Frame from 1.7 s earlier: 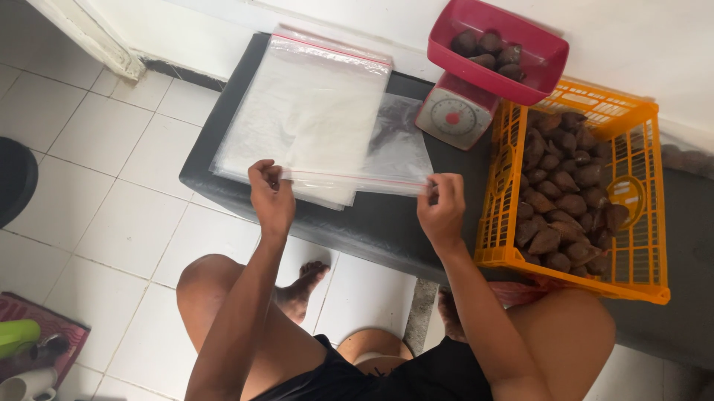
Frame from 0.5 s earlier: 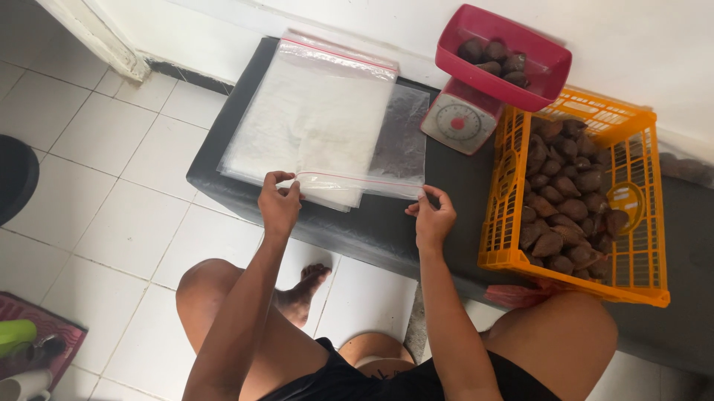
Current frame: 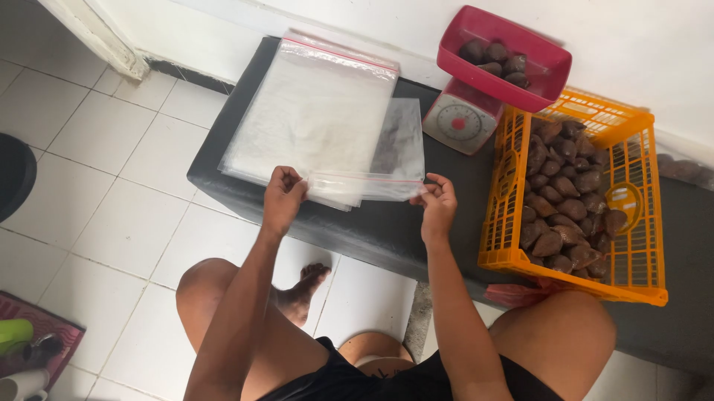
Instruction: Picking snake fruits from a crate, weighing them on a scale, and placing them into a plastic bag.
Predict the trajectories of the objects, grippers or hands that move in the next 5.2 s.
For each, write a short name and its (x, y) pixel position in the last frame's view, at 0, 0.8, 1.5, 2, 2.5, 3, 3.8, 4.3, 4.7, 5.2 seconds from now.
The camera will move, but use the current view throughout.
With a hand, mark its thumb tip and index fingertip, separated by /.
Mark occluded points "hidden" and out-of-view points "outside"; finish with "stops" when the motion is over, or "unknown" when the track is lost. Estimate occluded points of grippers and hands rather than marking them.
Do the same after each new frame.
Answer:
clear plastic zip bag: (360, 156) (368, 166) (377, 162) (362, 160) (354, 161) (366, 158) (369, 164) (373, 170) stops
left hand: (304, 184)/(298, 178) (305, 183)/(297, 177) (306, 176)/(299, 167) (304, 183)/(306, 173) (323, 185)/(324, 182) (303, 191)/(294, 184) (305, 195)/(304, 185) (322, 193)/(316, 189) (306, 197)/(296, 181) (318, 208)/(307, 186)
right hand: (423, 190)/(430, 176) (429, 194)/(433, 180) (454, 190)/(455, 181) (426, 192)/(427, 185) (409, 199)/(410, 192) (436, 193)/(439, 190) (430, 197)/(431, 181) (433, 196)/(434, 180) (445, 200)/(451, 179) (434, 200)/(438, 177)

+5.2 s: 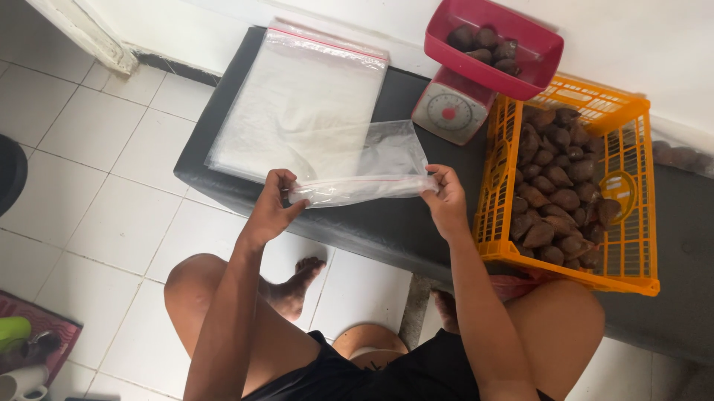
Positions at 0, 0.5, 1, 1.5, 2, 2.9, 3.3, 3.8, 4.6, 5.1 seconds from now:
left hand: (305, 203)/(293, 180) (302, 191)/(296, 177) (281, 177)/(274, 161) (292, 175)/(285, 174) (295, 182)/(294, 174) (287, 187)/(283, 174) (301, 187)/(293, 168) (296, 184)/(283, 162) (331, 181)/(329, 176) (335, 184)/(330, 176)
right hand: (423, 192)/(427, 169) (434, 191)/(431, 171) (436, 184)/(432, 173) (435, 184)/(437, 176) (430, 185)/(432, 175) (440, 191)/(441, 182) (432, 193)/(441, 167) (440, 184)/(437, 177) (389, 195)/(398, 185) (386, 193)/(392, 192)

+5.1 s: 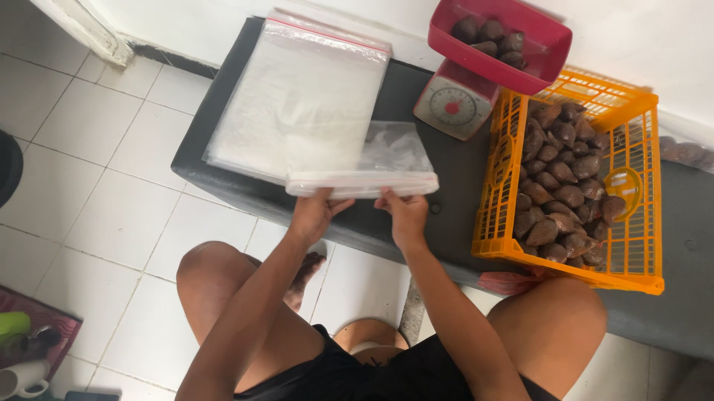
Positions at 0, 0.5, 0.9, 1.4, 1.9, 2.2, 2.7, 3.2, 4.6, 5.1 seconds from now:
clear plastic zip bag: (360, 165) (363, 162) (364, 160) (368, 166) (365, 188) (369, 179) (373, 171) (378, 179) (373, 170) (377, 161)
left hand: (335, 181)/(329, 173) (307, 188)/(291, 176) (303, 187)/(296, 176) (311, 183)/(307, 177) (299, 188)/(304, 182) (305, 189)/(294, 168) (301, 181)/(280, 165) (316, 182)/(304, 159) (292, 158)/(285, 163) (298, 171)/(298, 162)
right hand: (386, 190)/(392, 189) (431, 187)/(434, 175) (429, 184)/(432, 176) (433, 179)/(437, 166) (442, 181)/(437, 183) (433, 193)/(435, 173) (446, 191)/(449, 174) (440, 186)/(450, 168) (457, 179)/(452, 176) (452, 182)/(453, 164)

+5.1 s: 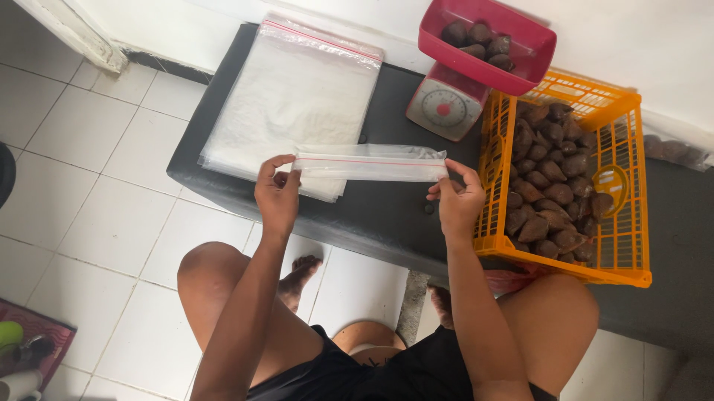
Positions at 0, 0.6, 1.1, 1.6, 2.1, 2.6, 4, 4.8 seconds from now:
clear plastic zip bag: (370, 163) (377, 189) (370, 181) (376, 180) (374, 165) (371, 163) (382, 180) (386, 156)
left hand: (293, 174)/(292, 164) (307, 187)/(308, 192) (278, 181)/(288, 168) (305, 175)/(306, 168) (292, 165)/(285, 162) (294, 167)/(291, 160) (301, 177)/(303, 170) (299, 159)/(294, 158)
right hand: (444, 181)/(444, 164) (449, 188)/(449, 198) (464, 185)/(453, 180) (439, 190)/(440, 173) (457, 181)/(457, 175) (447, 180)/(448, 162) (471, 180)/(465, 187) (465, 168)/(467, 178)

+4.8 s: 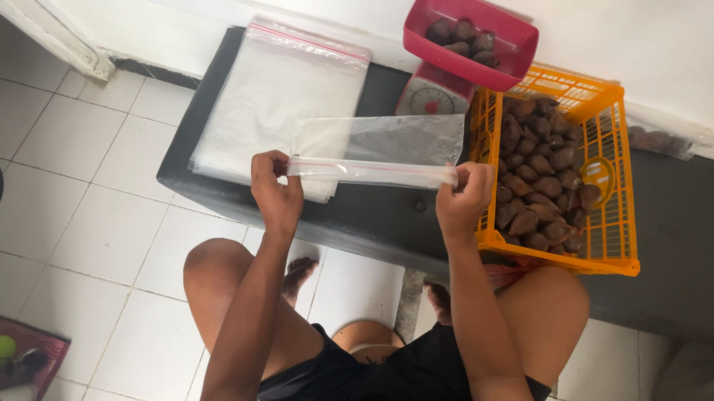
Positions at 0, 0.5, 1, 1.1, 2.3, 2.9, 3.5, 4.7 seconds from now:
clear plastic zip bag: (376, 155) (373, 156) (380, 147) (381, 142) (383, 174) (378, 166) (374, 159) (388, 177)
left hand: (289, 161)/(284, 159) (302, 169)/(290, 165) (305, 168)/(295, 157) (303, 167)/(294, 155) (305, 176)/(305, 158) (289, 164)/(288, 146) (293, 159)/(292, 148) (314, 172)/(314, 163)
right hand: (456, 165)/(457, 174) (444, 172)/(447, 160) (455, 171)/(461, 159) (453, 170)/(461, 159) (459, 184)/(457, 160) (461, 162)/(464, 171) (451, 174)/(453, 161) (452, 190)/(464, 169)

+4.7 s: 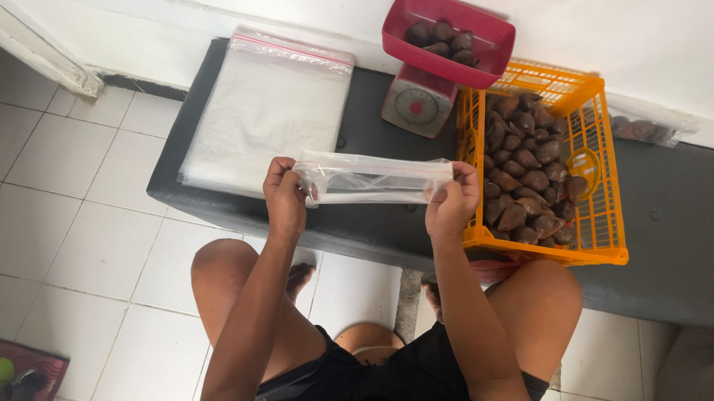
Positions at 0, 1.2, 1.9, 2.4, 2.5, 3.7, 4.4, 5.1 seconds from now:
clear plastic zip bag: (374, 179) (358, 185) (362, 185) (373, 196) (375, 195) (381, 194) (385, 191) (388, 190)
left hand: (300, 177)/(300, 169) (286, 182)/(281, 158) (295, 180)/(299, 163) (333, 193)/(329, 177) (333, 193)/(328, 174) (367, 203)/(369, 193) (366, 216)/(371, 202) (357, 209)/(362, 202)
right hand: (438, 189)/(447, 167) (433, 190)/(435, 164) (416, 192)/(412, 176) (418, 183)/(429, 193) (420, 182)/(431, 192) (405, 203)/(405, 189) (396, 225)/(401, 212) (398, 213)/(400, 212)

